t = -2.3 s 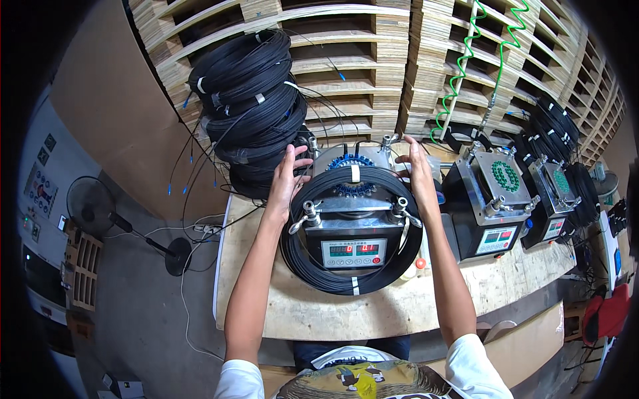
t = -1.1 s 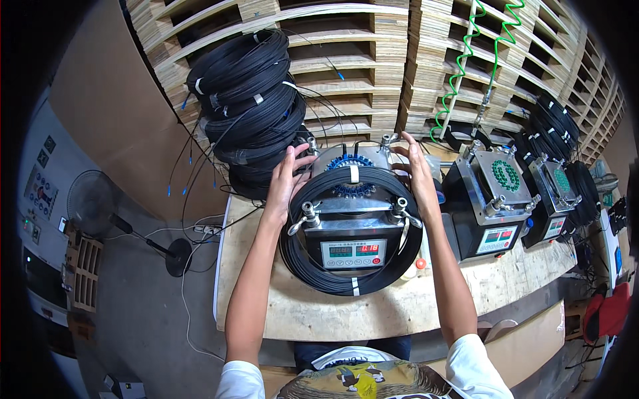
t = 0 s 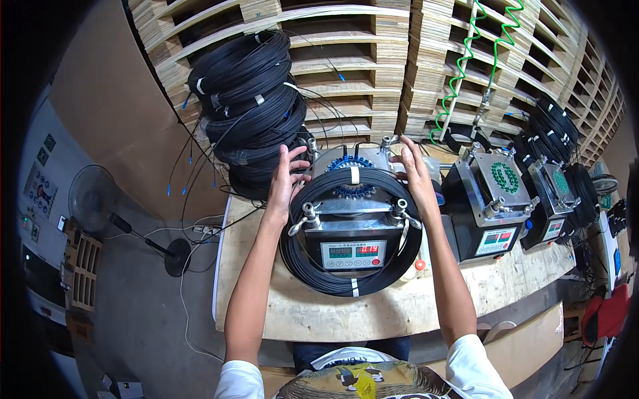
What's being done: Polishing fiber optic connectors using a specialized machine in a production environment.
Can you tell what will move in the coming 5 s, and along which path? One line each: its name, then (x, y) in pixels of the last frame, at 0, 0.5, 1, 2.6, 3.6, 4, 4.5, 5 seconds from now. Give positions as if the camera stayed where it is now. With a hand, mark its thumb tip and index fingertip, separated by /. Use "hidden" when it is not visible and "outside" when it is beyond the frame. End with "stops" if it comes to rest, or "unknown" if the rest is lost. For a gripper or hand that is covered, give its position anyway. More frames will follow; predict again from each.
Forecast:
right hand: (406, 149)/(400, 139) (405, 151)/(404, 140) (411, 148)/(402, 136) (423, 135)/(412, 130) (408, 138)/(400, 130) (409, 138)/(403, 133) (400, 142)/(400, 133) (408, 141)/(399, 134)

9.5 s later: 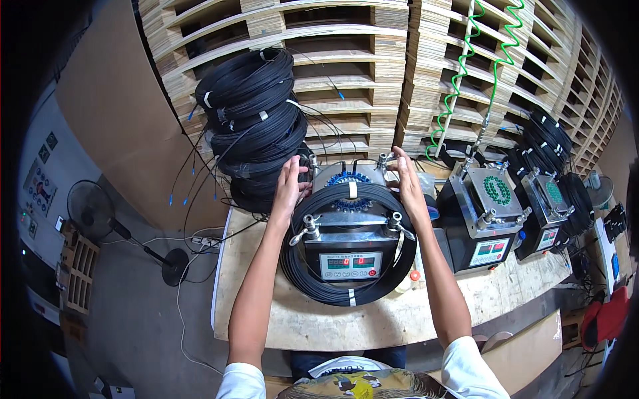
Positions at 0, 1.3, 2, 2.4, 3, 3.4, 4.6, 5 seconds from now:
left hand: (292, 157)/(297, 157) (296, 158)/(304, 160) (296, 158)/(306, 163) (296, 158)/(304, 161) (296, 160)/(308, 165) (297, 160)/(309, 165) (303, 163)/(311, 165) (300, 154)/(307, 154)
right hand: (402, 160)/(393, 151) (404, 159)/(398, 150) (403, 158)/(398, 149) (405, 157)/(400, 151) (391, 142)/(395, 160) (391, 149)/(392, 155) (380, 137)/(367, 158) (411, 153)/(397, 154)

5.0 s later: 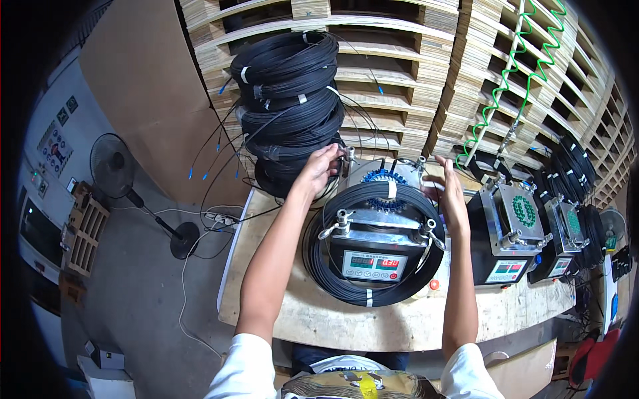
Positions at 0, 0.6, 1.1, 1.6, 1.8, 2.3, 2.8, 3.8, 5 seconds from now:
metal clamp lever: (336, 224) (336, 224) (336, 224) (336, 224) (339, 223) (340, 223) (349, 224) stops
metal clamp lever: (347, 154) (351, 154) (358, 156) stops
left hand: (337, 144)/(344, 145) (342, 142)/(344, 144) (356, 130)/(369, 149) (335, 214)/(326, 207) (332, 234)/(325, 227) (330, 229)/(317, 231) (360, 242)/(345, 247) (353, 230)/(328, 192) (354, 227)/(333, 195)
right hand: (452, 162)/(436, 160) (445, 172)/(429, 170) (443, 173)/(431, 169) (459, 194)/(460, 186) (452, 221)/(452, 219) (449, 231)/(449, 231) (449, 231)/(448, 238) (427, 248)/(439, 243) (397, 231)/(399, 233)

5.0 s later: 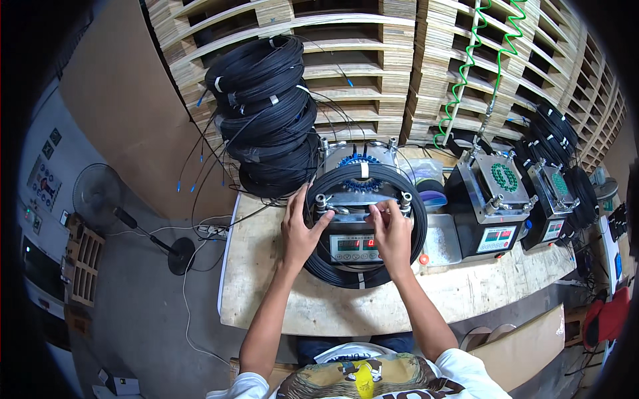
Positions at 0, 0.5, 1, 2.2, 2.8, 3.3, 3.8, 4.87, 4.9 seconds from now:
left hand: (332, 212)/(308, 185) (328, 209)/(309, 184) (324, 210)/(307, 186) (352, 157)/(348, 152) (352, 136)/(357, 133) (357, 139)/(352, 137) (365, 151)/(362, 148) (350, 181)/(353, 156) (350, 182)/(352, 156)
right hand: (374, 209)/(377, 212) (375, 138)/(380, 132) (363, 163)/(366, 155) (382, 155)/(384, 150) (395, 149)/(388, 144) (372, 155)/(371, 143) (374, 156)/(376, 140) (388, 164)/(386, 156) (389, 164)/(386, 156)

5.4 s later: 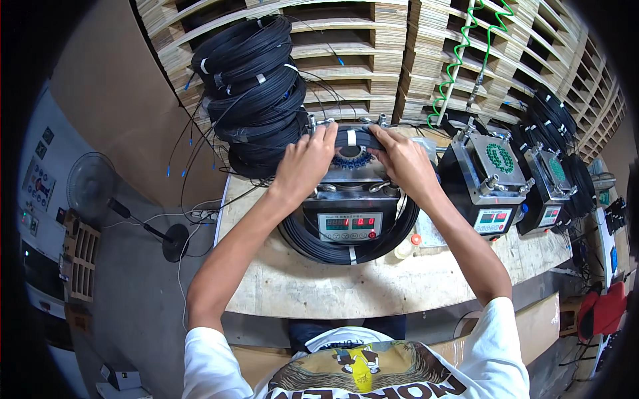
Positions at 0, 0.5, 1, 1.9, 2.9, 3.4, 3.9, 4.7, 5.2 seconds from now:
black fiber cable coil: (349, 198) (338, 257) (333, 308) stops
metal polishing fixture plate with blue ring: (349, 153) (349, 153) (349, 153) (349, 153) (352, 133) (326, 108) (314, 113) (315, 107) (304, 109)
left hand: (332, 151)/(331, 128) (322, 196)/(320, 162) (324, 270)/(319, 259) (325, 263)/(316, 254) (319, 150)/(320, 137) (300, 143)/(299, 134) (300, 148)/(299, 148) (308, 140)/(301, 141) (291, 142)/(288, 139)
right hand: (374, 151)/(374, 129) (366, 199)/(364, 167) (348, 267)/(349, 253) (343, 261)/(347, 252) (382, 115)/(383, 123) (349, 74)/(355, 90) (318, 74)/(328, 87) (324, 78)/(336, 91) (477, 88)/(483, 89)

